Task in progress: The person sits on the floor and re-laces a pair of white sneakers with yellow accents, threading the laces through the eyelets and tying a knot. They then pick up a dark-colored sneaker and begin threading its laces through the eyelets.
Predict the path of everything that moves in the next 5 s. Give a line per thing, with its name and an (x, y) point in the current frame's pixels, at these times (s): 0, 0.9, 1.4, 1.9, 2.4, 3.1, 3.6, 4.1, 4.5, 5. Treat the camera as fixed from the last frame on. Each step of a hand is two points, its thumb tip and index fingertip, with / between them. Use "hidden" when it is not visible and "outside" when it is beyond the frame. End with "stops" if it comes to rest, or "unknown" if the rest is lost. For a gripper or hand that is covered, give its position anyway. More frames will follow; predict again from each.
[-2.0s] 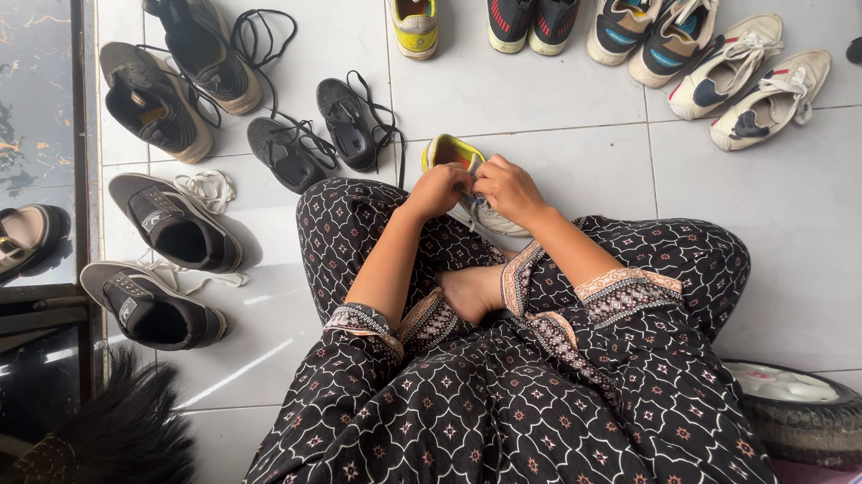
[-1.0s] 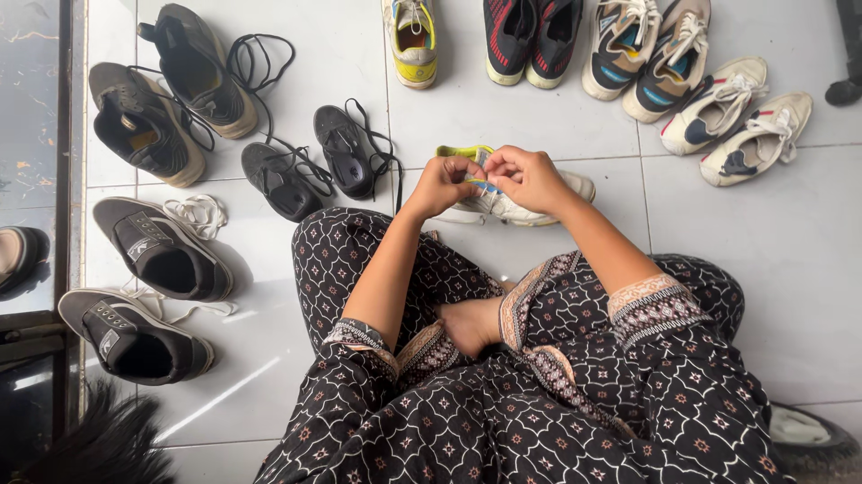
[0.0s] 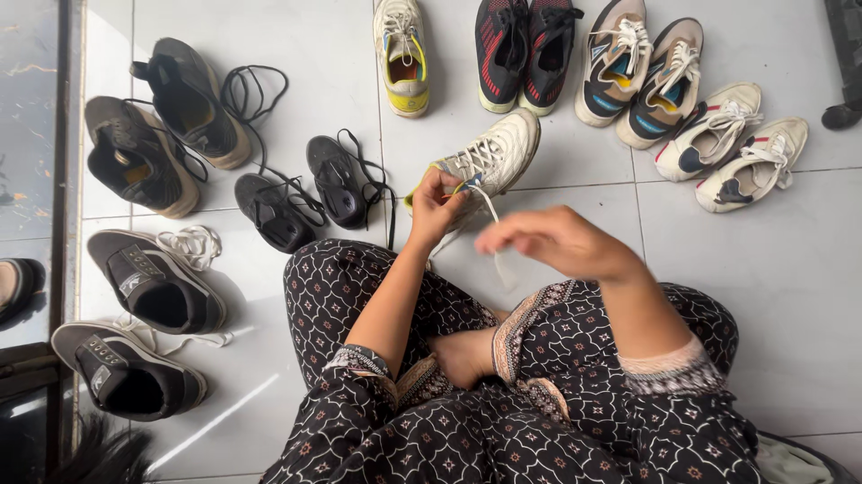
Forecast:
white sneaker with yellow accents: (478, 168) (466, 187) (459, 205) (471, 226) (464, 219) (463, 185) (479, 170) (485, 170) (491, 171) (490, 178)
white shoelace: (485, 199) (484, 193) (481, 216) (490, 231) (476, 209) (471, 187) (479, 173) (486, 173) (485, 186) (485, 192)
left hand: (467, 191)/(457, 183) (478, 206)/(473, 193) (480, 224)/(483, 229) (489, 204)/(490, 210) (463, 187)/(454, 195) (455, 177)/(457, 191) (452, 170)/(458, 174) (464, 172)/(474, 178) (464, 174)/(473, 175) (467, 179)/(474, 181)
right hand: (520, 229)/(505, 228) (529, 171)/(514, 174) (505, 197)/(494, 199) (498, 184)/(494, 176) (485, 195)/(481, 188) (473, 192)/(475, 190) (486, 184)/(489, 184) (490, 192)/(494, 188) (485, 184)/(493, 181) (482, 195)/(493, 183)

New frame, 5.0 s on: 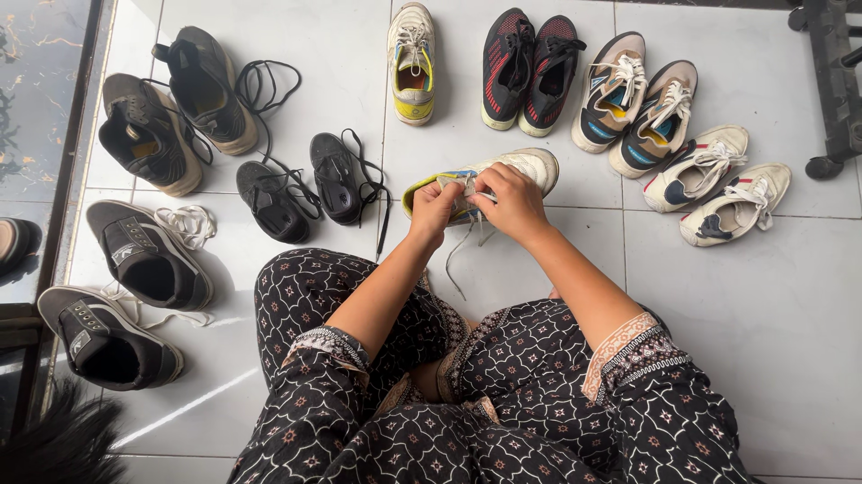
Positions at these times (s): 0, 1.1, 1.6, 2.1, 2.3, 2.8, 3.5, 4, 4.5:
white sneaker with yellow accents: (481, 186) (485, 211) (476, 226) (476, 227) (474, 228) (477, 229) (480, 224) (479, 221) (481, 212)
white shoelace: (474, 198) (494, 200) (499, 216) (485, 221) (484, 222) (470, 245) (469, 243) (471, 240) (454, 268)
left hand: (459, 185)/(465, 187) (478, 200)/(482, 205) (474, 211)/(460, 215) (467, 203)/(470, 199) (467, 198)/(470, 198) (467, 196)/(471, 198) (466, 197)/(473, 196) (466, 195)/(472, 195) (463, 191)/(467, 190)
right hand: (471, 200)/(483, 189) (525, 136)/(523, 136) (578, 122)/(575, 116) (494, 203)/(491, 201) (494, 203)/(493, 196) (483, 208)/(484, 202) (481, 205)/(485, 201) (478, 194)/(486, 190) (482, 195)/(486, 196)

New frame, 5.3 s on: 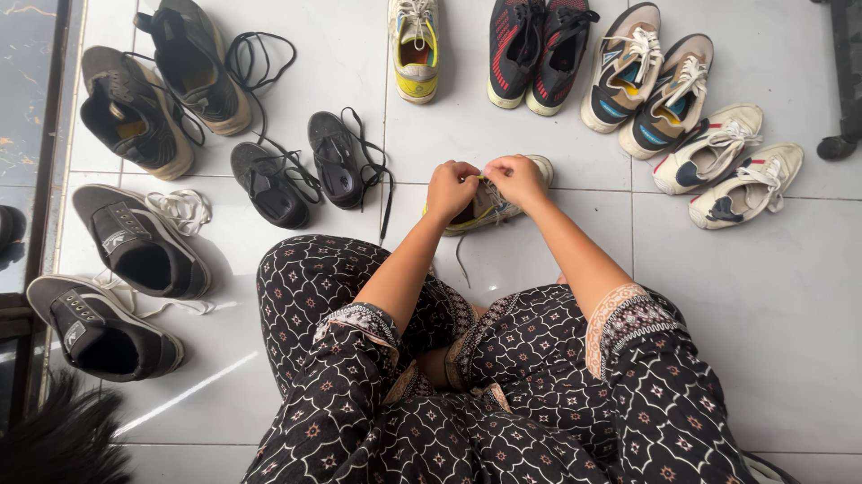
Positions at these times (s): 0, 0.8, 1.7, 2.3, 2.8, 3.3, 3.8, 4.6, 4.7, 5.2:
white shoelace: (493, 202) (490, 171) (472, 174) (466, 164) (463, 168) (466, 174) (474, 171) (480, 166) (479, 167) (481, 177)
left hand: (472, 180)/(476, 175) (471, 151)/(472, 153) (438, 143)/(443, 151) (429, 143)/(434, 153) (416, 143)/(426, 154) (413, 149)/(421, 158) (469, 157)/(471, 157) (476, 143)/(482, 159) (473, 142)/(480, 154) (479, 169)/(496, 158)
right hand: (489, 173)/(489, 170) (525, 146)/(527, 151) (455, 214)/(472, 211) (475, 188)/(478, 187) (497, 185)/(496, 183) (518, 183)/(517, 190) (491, 168)/(496, 176) (492, 160)/(488, 152) (491, 167)/(487, 167) (487, 163)/(473, 152)

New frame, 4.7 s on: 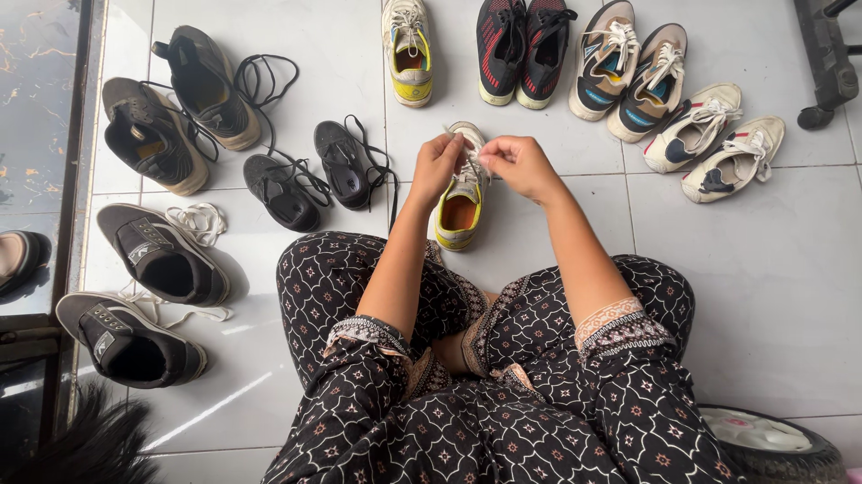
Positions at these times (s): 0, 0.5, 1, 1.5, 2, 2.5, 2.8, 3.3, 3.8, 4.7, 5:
white shoelace: (470, 163) (472, 173) (470, 182) (467, 169) (465, 182) (464, 173) (463, 171) (466, 166) (472, 175) (467, 173) (469, 180)
left hand: (462, 139)/(471, 150) (469, 165)/(484, 153) (470, 168)/(486, 154) (458, 161)/(476, 129) (389, 181)/(396, 164) (448, 184)/(442, 179) (444, 182)/(438, 179) (451, 148)/(455, 160) (470, 170)/(476, 172) (459, 171)/(458, 168) (460, 167)/(463, 163)
right hand: (481, 162)/(478, 162) (478, 158)/(464, 148) (478, 167)/(469, 171) (479, 158)/(476, 163) (536, 198)/(536, 194) (483, 189)/(484, 185) (488, 178)/(484, 173) (486, 162)/(482, 169) (472, 156)/(470, 152) (469, 164)/(459, 157) (469, 165)/(460, 160)

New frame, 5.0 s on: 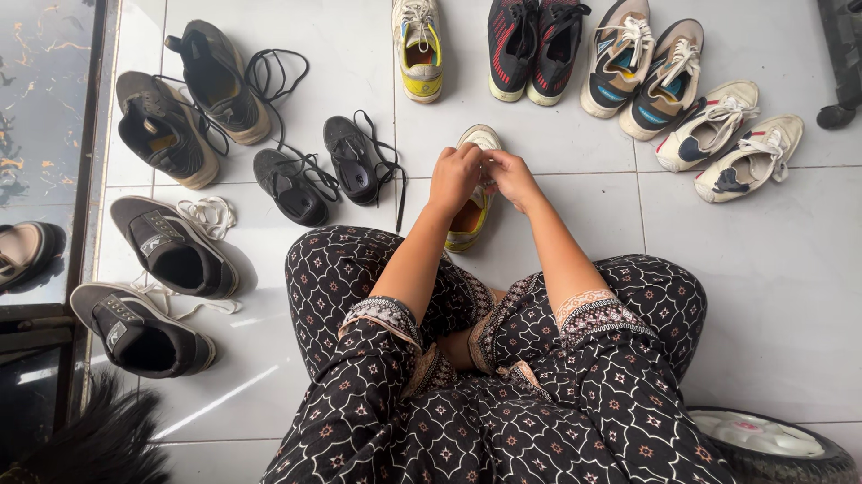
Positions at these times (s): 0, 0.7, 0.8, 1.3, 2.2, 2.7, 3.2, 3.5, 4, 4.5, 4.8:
white sneaker with yellow accents: (471, 187) (471, 187) (468, 188) (483, 57) (459, 36) stops
white shoelace: (483, 177) (463, 11) stops
dark sneaker with yellow insole: (224, 83) (224, 83) (224, 83) (224, 83) (224, 83) (221, 79) (223, 49) (325, 13) (491, 149) (468, 168) (465, 172)
black shoelace: (275, 77) (275, 77) (275, 77) (275, 77) (275, 77) (285, 80) (322, 81) (431, 29) (652, 126) (616, 137) (566, 160)
left hand: (476, 163)/(478, 159) (448, 164)/(432, 158) (454, 161)/(434, 155) (465, 118)/(449, 102) (243, 80)/(220, 64) (232, 114)/(229, 108) (228, 120)/(232, 120) (276, 115)/(276, 109) (422, 184)/(420, 186) (485, 199)/(476, 185) (524, 185)/(529, 157)
right hand: (485, 162)/(475, 156) (484, 196)/(518, 174) (467, 213)/(494, 201) (493, 105)/(502, 105) (267, 95)/(266, 85) (266, 139)/(261, 120) (302, 61)/(300, 55) outside (728, 76)/(742, 74) (681, 103)/(690, 96) (646, 131)/(644, 120)

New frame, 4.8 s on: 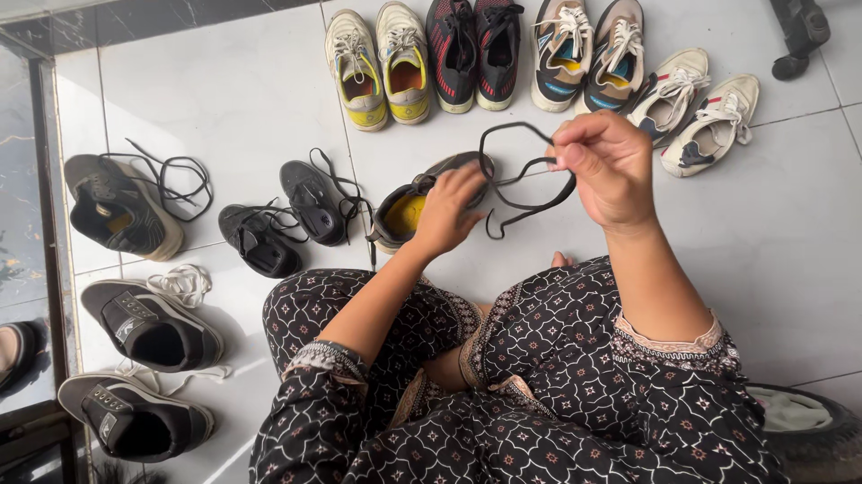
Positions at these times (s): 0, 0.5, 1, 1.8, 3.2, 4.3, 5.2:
black shoelace: (519, 175) (546, 166) (553, 186) (550, 196) stops
left hand: (482, 210)/(481, 182) (456, 186)/(453, 185) (443, 180)/(439, 170) (448, 205)/(448, 194) (454, 207)/(449, 190) (442, 192)/(449, 191) (449, 196)/(456, 195)
right hand: (575, 146)/(571, 135) (602, 120)/(608, 114) (454, 174)/(453, 173) (480, 195)/(481, 190) (470, 195)/(471, 194) (473, 194)/(478, 194) (461, 187)/(461, 184)

